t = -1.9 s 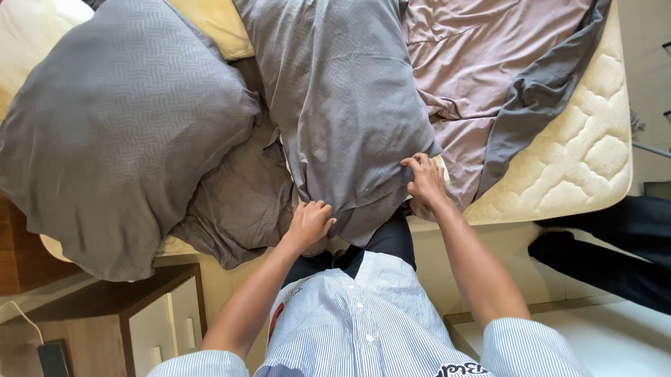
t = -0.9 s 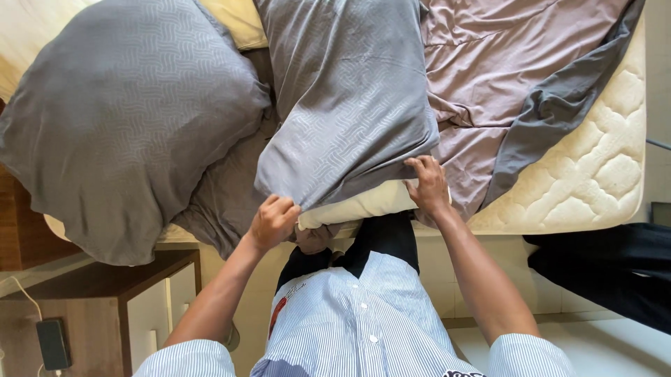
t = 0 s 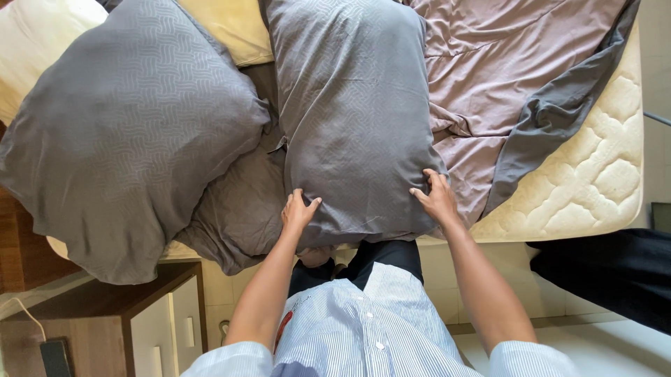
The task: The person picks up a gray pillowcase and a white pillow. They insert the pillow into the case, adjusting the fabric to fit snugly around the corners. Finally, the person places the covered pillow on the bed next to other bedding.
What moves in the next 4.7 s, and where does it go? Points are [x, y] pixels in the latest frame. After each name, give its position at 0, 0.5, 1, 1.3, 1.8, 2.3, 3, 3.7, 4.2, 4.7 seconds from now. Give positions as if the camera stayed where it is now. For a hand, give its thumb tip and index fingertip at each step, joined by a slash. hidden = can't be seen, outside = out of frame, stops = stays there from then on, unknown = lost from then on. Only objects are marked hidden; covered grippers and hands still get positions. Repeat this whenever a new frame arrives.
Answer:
gray pillowcase: [356, 120] [349, 128] [345, 112] [343, 110] [406, 98] [353, 75] [329, 91] [339, 116] [325, 111] [314, 110]
white pillow: hidden hidden hidden hidden [492, 247] [362, 199] [313, 211] [353, 223] [345, 217] [335, 226]
left hand: [318, 199]/[300, 191] [294, 249]/[289, 251] [319, 194]/[311, 178] [335, 181]/[324, 163] [358, 172]/[348, 149] [339, 158]/[323, 131] [289, 194]/[281, 165] [260, 230]/[264, 229] [305, 207]/[309, 190] [302, 208]/[297, 192]
right hand: [410, 190]/[423, 172] [406, 183]/[418, 172] [415, 143]/[432, 133] [394, 131]/[396, 124] [369, 140]/[368, 126] [341, 185]/[333, 153] [329, 193]/[322, 162] [358, 243]/[352, 241] [375, 196]/[377, 194] [360, 229]/[358, 221]

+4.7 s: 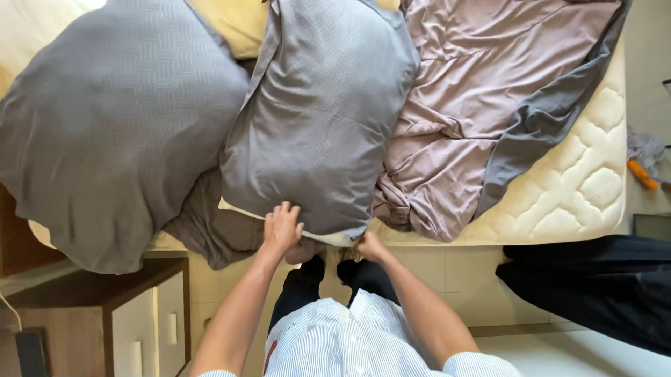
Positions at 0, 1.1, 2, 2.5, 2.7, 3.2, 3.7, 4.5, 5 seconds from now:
gray pillowcase: [320, 120] [321, 112] [304, 138] [310, 164] [305, 159] [300, 183] [278, 206] [285, 191] [288, 191]
white pillow: [333, 239] [273, 211] [228, 222] [209, 226] [198, 208] [185, 224] [162, 251] [175, 248] [197, 284]
left hand: [302, 221]/[298, 204] [256, 223]/[252, 229] [268, 240]/[257, 245] [211, 279]/[210, 285] [229, 235]/[221, 239] [210, 262]/[206, 266] [229, 246]/[205, 242] [230, 271]/[205, 286] [232, 291]/[231, 298]
right hand: [358, 242]/[355, 233] [358, 182]/[375, 172] [336, 183]/[346, 178] [352, 228]/[351, 227] [374, 173]/[390, 163] [381, 201]/[383, 200] [347, 190]/[364, 167] [390, 190]/[413, 175] [374, 184]/[401, 172]

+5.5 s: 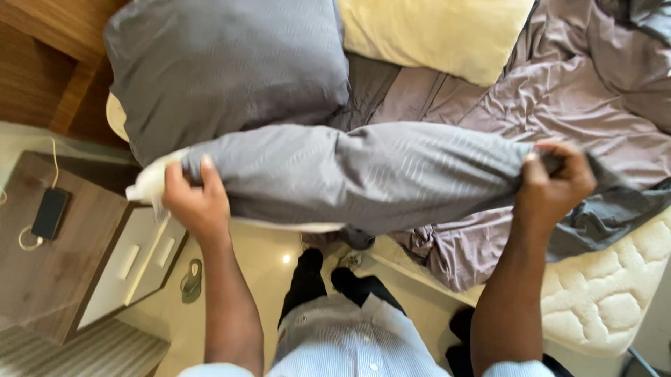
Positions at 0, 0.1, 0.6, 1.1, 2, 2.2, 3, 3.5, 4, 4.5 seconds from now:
gray pillowcase: [377, 176] [390, 171] [404, 134] [411, 133] [384, 149] [394, 143] [418, 152] [433, 142] [457, 133] [455, 131]
white pillow: [155, 183] [280, 200] [298, 142] [300, 140] [302, 114] [309, 115] [383, 92] [450, 53] [399, 100] [392, 103]
left hand: [203, 160]/[194, 172] [215, 125]/[206, 126] [313, 192]/[309, 181] [336, 205]/[329, 191] [267, 154]/[251, 146] [299, 177]/[274, 163] [334, 187]/[312, 171] [308, 178]/[312, 178] [352, 131]/[331, 104] [323, 83]/[321, 82]
right hand: [531, 158]/[539, 148] [531, 127]/[538, 115] [368, 205]/[378, 187] [321, 184]/[334, 190] [341, 166]/[343, 154] [342, 147]/[343, 133] [422, 103]/[417, 91] [480, 80]/[484, 64] [442, 121]/[438, 99] [429, 132]/[422, 114]

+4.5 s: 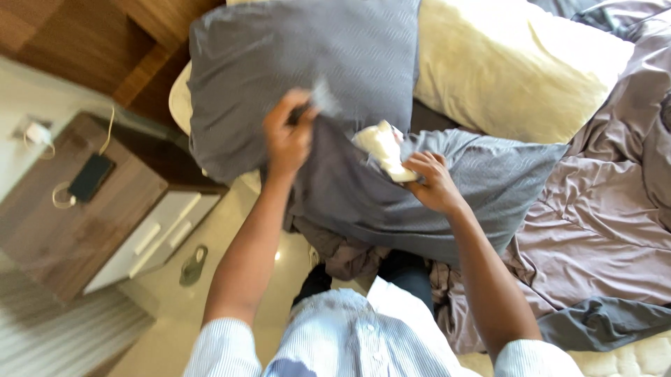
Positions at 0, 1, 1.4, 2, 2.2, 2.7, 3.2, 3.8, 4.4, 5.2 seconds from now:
gray pillowcase: [425, 194] [392, 179] [382, 171] [377, 180] [378, 186] [385, 185] [461, 169] [411, 241] [408, 251] [408, 248]
white pillow: [383, 149] [345, 121] hidden hidden hidden [388, 130] [411, 107] [311, 210] [311, 210] [302, 208]
left hand: [316, 106]/[314, 104] [314, 130]/[303, 126] [283, 69]/[275, 60] [303, 125]/[283, 122] [301, 133]/[292, 128] [304, 123]/[301, 115] [326, 133]/[322, 104] [296, 227]/[291, 221] [308, 259]/[303, 259] [322, 235]/[314, 242]
right hand: [404, 187]/[403, 169] [390, 199]/[395, 181] [403, 202]/[410, 187] [452, 178]/[468, 150] [450, 185]/[463, 144] [456, 176]/[462, 159] [512, 243]/[517, 227] [373, 238]/[385, 227] [325, 264]/[311, 248] [353, 254]/[355, 234]

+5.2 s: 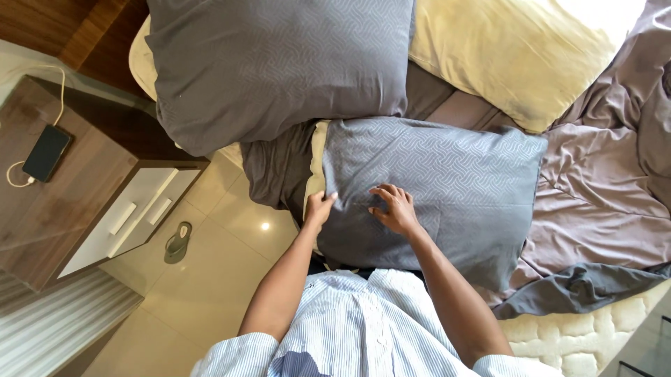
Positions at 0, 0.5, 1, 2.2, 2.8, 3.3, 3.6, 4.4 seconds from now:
gray pillowcase: [428, 199] [419, 188] [412, 186] [413, 176] [405, 186] [412, 192] [420, 192] [415, 197]
white pillow: [316, 168] [309, 131] [305, 147] [313, 145] stops
left hand: [336, 195]/[329, 203] [287, 201]/[286, 202] [308, 197]/[306, 193] [337, 219]/[341, 215] [307, 141]/[308, 144] [343, 166]/[343, 155] [319, 227]/[305, 213] [292, 240]/[294, 238]
right hand: [371, 211]/[371, 191] [412, 209]/[420, 190] [365, 214]/[371, 192] [308, 197]/[323, 186] [330, 220]/[331, 218] [342, 209]/[342, 207] [342, 188]/[340, 189] [351, 178]/[349, 176]

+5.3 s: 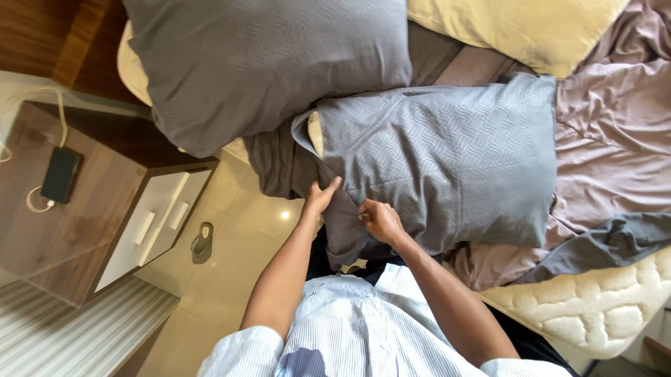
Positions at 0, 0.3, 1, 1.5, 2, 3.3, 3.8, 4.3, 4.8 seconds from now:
gray pillowcase: [430, 173] [425, 175] [426, 175] [424, 170] [414, 174] [274, 228] [237, 292] [150, 328] [100, 278]
white pillow: [316, 133] [316, 133] [317, 156] [307, 153] [303, 155] [123, 335] outside outside outside
left hand: [341, 179]/[321, 176] [335, 202]/[315, 194] [332, 222]/[324, 214] [316, 201]/[303, 193] [326, 181]/[314, 182] [212, 283]/[215, 290] [183, 354]/[189, 356] outside [78, 355]/[80, 361]
right hand: [368, 216]/[364, 210] [470, 219]/[473, 211] [473, 218]/[495, 217] [506, 186]/[536, 176] [498, 172]/[527, 162] [354, 212]/[360, 205] [311, 253]/[320, 248] [212, 261]/[213, 249] [170, 219]/[165, 208]

